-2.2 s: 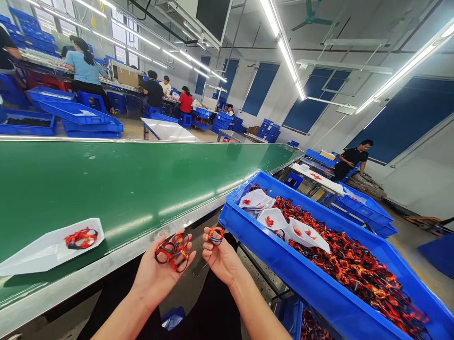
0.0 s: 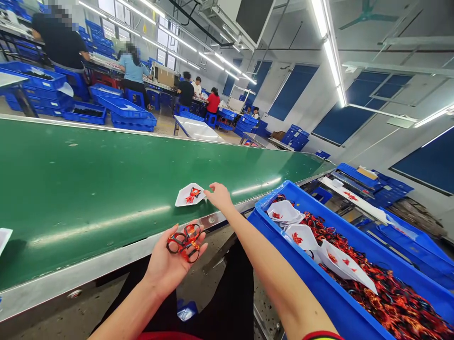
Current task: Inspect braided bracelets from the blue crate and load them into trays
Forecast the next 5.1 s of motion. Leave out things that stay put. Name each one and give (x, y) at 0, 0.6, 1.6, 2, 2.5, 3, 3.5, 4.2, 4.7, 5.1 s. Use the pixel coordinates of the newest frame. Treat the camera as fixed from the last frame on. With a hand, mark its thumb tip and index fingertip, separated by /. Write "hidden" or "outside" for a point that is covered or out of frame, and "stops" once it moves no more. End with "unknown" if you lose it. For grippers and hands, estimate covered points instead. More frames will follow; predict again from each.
white plastic tray 1: (191, 195) (147, 208) (147, 208) (147, 208) (147, 208) (147, 208) hidden hidden hidden hidden
white plastic tray 2: (284, 212) (284, 212) (284, 212) (284, 212) (284, 212) (297, 208) (241, 181) (167, 195) (145, 203) (145, 203)
red and black braided bracelet 1: (195, 193) (156, 204) (156, 204) (156, 204) (156, 204) hidden hidden hidden hidden hidden
red and black braided bracelet 2: (192, 231) (203, 233) (221, 235) (287, 196) (279, 213) (290, 208) (238, 181) (176, 196) (158, 203) (158, 203)
red and black braided bracelet 3: hidden hidden hidden hidden hidden hidden hidden (180, 246) (189, 251) (229, 243)
bunch of red and black braided bracelets: (184, 243) (189, 253) (197, 258) (202, 259) (206, 259) (206, 259) (203, 259) (183, 258) (190, 266) (196, 271)
left hand: (183, 227)/(194, 222) (190, 233)/(200, 229) (197, 238)/(210, 233) (201, 235)/(211, 239) (206, 235)/(212, 241) (206, 235)/(212, 243) (203, 234)/(209, 245) (181, 234)/(190, 238) (189, 237)/(198, 242) (195, 238)/(204, 241)
right hand: (204, 190)/(206, 188) (208, 234)/(208, 243) (228, 239)/(223, 240) (290, 199)/(290, 202) (293, 207)/(297, 205) (305, 208)/(307, 209) (252, 180)/(252, 184) (184, 191)/(188, 193) (192, 245)/(185, 245) (227, 242)/(221, 236)

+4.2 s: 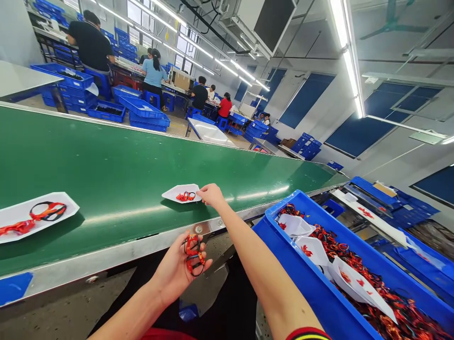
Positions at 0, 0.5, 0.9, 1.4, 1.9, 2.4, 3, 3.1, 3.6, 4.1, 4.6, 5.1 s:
white plastic tray 2: (182, 194) (169, 199) (169, 199) (169, 199) (169, 199) hidden hidden hidden hidden hidden hidden hidden
white plastic tray 3: (295, 225) (295, 225) (295, 225) (295, 225) (295, 225) (292, 222) (310, 201) (299, 189) (199, 196) (195, 206) stops
red and black braided bracelet 2: (189, 195) (179, 200) (179, 200) (179, 200) (179, 200) hidden hidden hidden hidden hidden hidden hidden
red and black braided bracelet 3: (192, 244) (200, 250) (241, 246) (238, 242) (303, 207) (295, 222) (307, 200) (299, 189) (202, 195) (198, 203) stops
bunch of red and black braided bracelets: (194, 256) (201, 264) (204, 269) (204, 265) (208, 258) (206, 255) (207, 251) (209, 249) (193, 244) (214, 248) (228, 254) (228, 256)
left hand: (194, 233)/(202, 238) (202, 236)/(210, 242) (207, 238)/(214, 242) (206, 240)/(213, 243) (213, 248)/(218, 244) (213, 245)/(218, 241) (213, 241)/(217, 239) (210, 238)/(218, 237) (185, 228)/(200, 227) (207, 241)/(218, 242) (226, 259)/(230, 252) (227, 263)/(230, 258)
right hand: (196, 191)/(200, 193) (204, 244)/(198, 243) (240, 245)/(233, 238) (234, 244)/(231, 238) (306, 203)/(305, 205) (297, 218)/(299, 216) (322, 200)/(320, 206) (311, 188)/(306, 194) (211, 191)/(212, 195) (222, 252)/(220, 264) (239, 253)/(235, 265) (235, 255)/(233, 265)

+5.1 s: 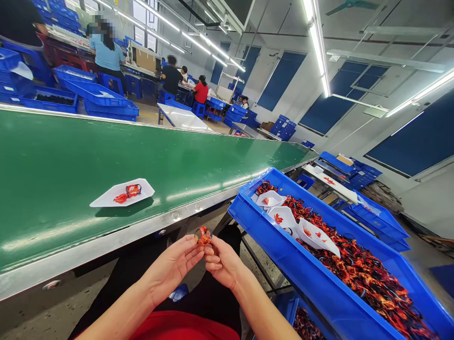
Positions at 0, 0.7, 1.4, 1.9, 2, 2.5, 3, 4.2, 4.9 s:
white plastic tray 4: (270, 199) (270, 199) (268, 197) (266, 178) (252, 186) (200, 187) (171, 189) (151, 196) hidden
white plastic tray 5: hidden hidden hidden (285, 196) hidden hidden hidden (283, 199) (290, 187)
bunch of red and black braided bracelets: (203, 235) (271, 189) (267, 198) (269, 179) (256, 186) (203, 187) (176, 189) (150, 197) hidden
red and black braided bracelet 4: hidden hidden hidden hidden hidden hidden (284, 182) (291, 196) (303, 185)
left hand: (198, 241)/(201, 236) (204, 239)/(209, 241) (206, 234)/(208, 234) (229, 199)/(235, 200) (235, 190)/(240, 194) (197, 186)/(196, 188) (172, 181)/(163, 183) (215, 208)/(213, 207) (254, 184)/(254, 187)
right hand: (206, 232)/(205, 242) (274, 188)/(277, 190) (278, 194)/(279, 192) (276, 178)/(272, 179) (263, 183)/(260, 183) (257, 187)/(258, 190) (264, 183)/(260, 185) (281, 192)/(282, 190) (268, 183)/(263, 185)

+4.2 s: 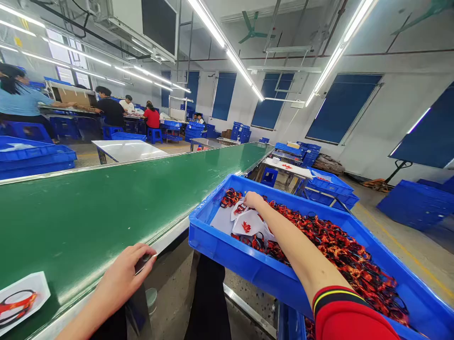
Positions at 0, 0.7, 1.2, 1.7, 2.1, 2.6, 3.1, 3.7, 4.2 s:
white plastic tray 5: (240, 210) (205, 217) (134, 238) hidden hidden hidden hidden hidden hidden
red and black braided bracelet 4: (241, 207) (213, 211) (144, 231) outside stops
red and black braided bracelet 5: hidden hidden (228, 199) (227, 197) (198, 242) (190, 255) (187, 265) (186, 268) (187, 270)
left hand: (158, 259)/(158, 257) (184, 217)/(192, 216) (126, 239)/(128, 238) (148, 242)/(144, 225) (196, 261)/(196, 238) (185, 266)/(187, 248) (182, 277)/(177, 244) (185, 276)/(177, 243) (186, 280)/(184, 256)
right hand: (240, 200)/(242, 197) (211, 204)/(208, 208) (225, 195)/(227, 193) (225, 196)/(221, 199) (200, 241)/(197, 247) (195, 242)/(189, 241) (194, 258)/(180, 253) (194, 261)/(178, 262) (194, 262)/(179, 264)

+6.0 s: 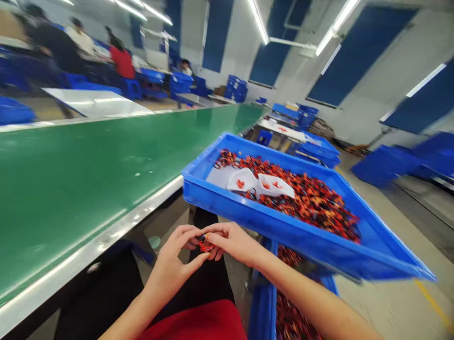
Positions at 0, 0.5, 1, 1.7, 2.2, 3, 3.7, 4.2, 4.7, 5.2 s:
white plastic tray 6: (242, 180) (242, 180) (242, 180) (242, 180) (242, 180) (242, 180) (238, 174) (231, 158) (189, 170) (99, 195)
white plastic tray 7: (275, 186) (275, 186) (275, 186) (275, 186) (275, 186) (275, 186) (265, 182) (254, 178) (252, 179) (253, 161)
red and black braided bracelet 5: (206, 245) outside hidden hidden hidden hidden hidden hidden hidden hidden
red and black braided bracelet 6: hidden hidden hidden (254, 189) (240, 198) (249, 176) (246, 174) (239, 159) (192, 171) (96, 196)
left hand: (205, 252)/(205, 234) (253, 283)/(251, 274) (249, 275)/(250, 276) (220, 245)/(223, 242) (241, 210)/(236, 190) (239, 168)/(238, 162) (236, 173)/(232, 171) (227, 156)/(222, 156) unknown
right hand: (205, 237)/(197, 236) outside outside (253, 187)/(250, 188) (247, 190)/(240, 190) (247, 166)/(247, 165) (263, 170)/(260, 170) (263, 178)/(263, 178) (260, 177)/(262, 178) (261, 162)/(257, 162)

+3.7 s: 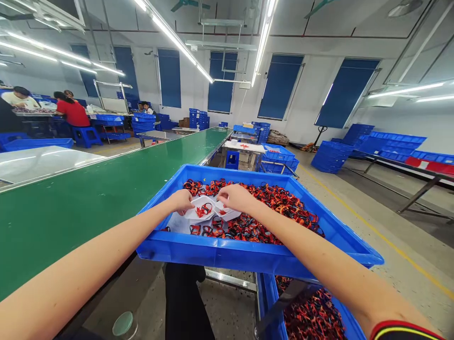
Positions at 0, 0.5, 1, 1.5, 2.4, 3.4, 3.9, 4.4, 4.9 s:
white plastic tray 6: (201, 209) (185, 197) (126, 231) outside hidden hidden hidden hidden hidden
white plastic tray 7: (227, 211) (219, 207) (217, 209) (206, 195) (85, 222) (90, 264) (22, 284) outside outside
red and black braided bracelet 6: (206, 208) (191, 197) (126, 233) outside hidden hidden hidden hidden hidden
red and black braided bracelet 7: hidden hidden hidden hidden (173, 190) (116, 256) (61, 275) outside outside
red and black braided bracelet 8: hidden hidden hidden hidden hidden hidden (229, 191) (204, 188) (183, 212)
left hand: (197, 209)/(194, 207) (181, 195)/(177, 196) unknown
right hand: (220, 200)/(219, 200) (226, 206)/(228, 205) (224, 205)/(227, 206) (215, 193)/(213, 194) (169, 187)/(172, 193) (162, 186)/(158, 195) (227, 190)/(229, 191) (201, 193)/(200, 192) (176, 219)/(170, 215)

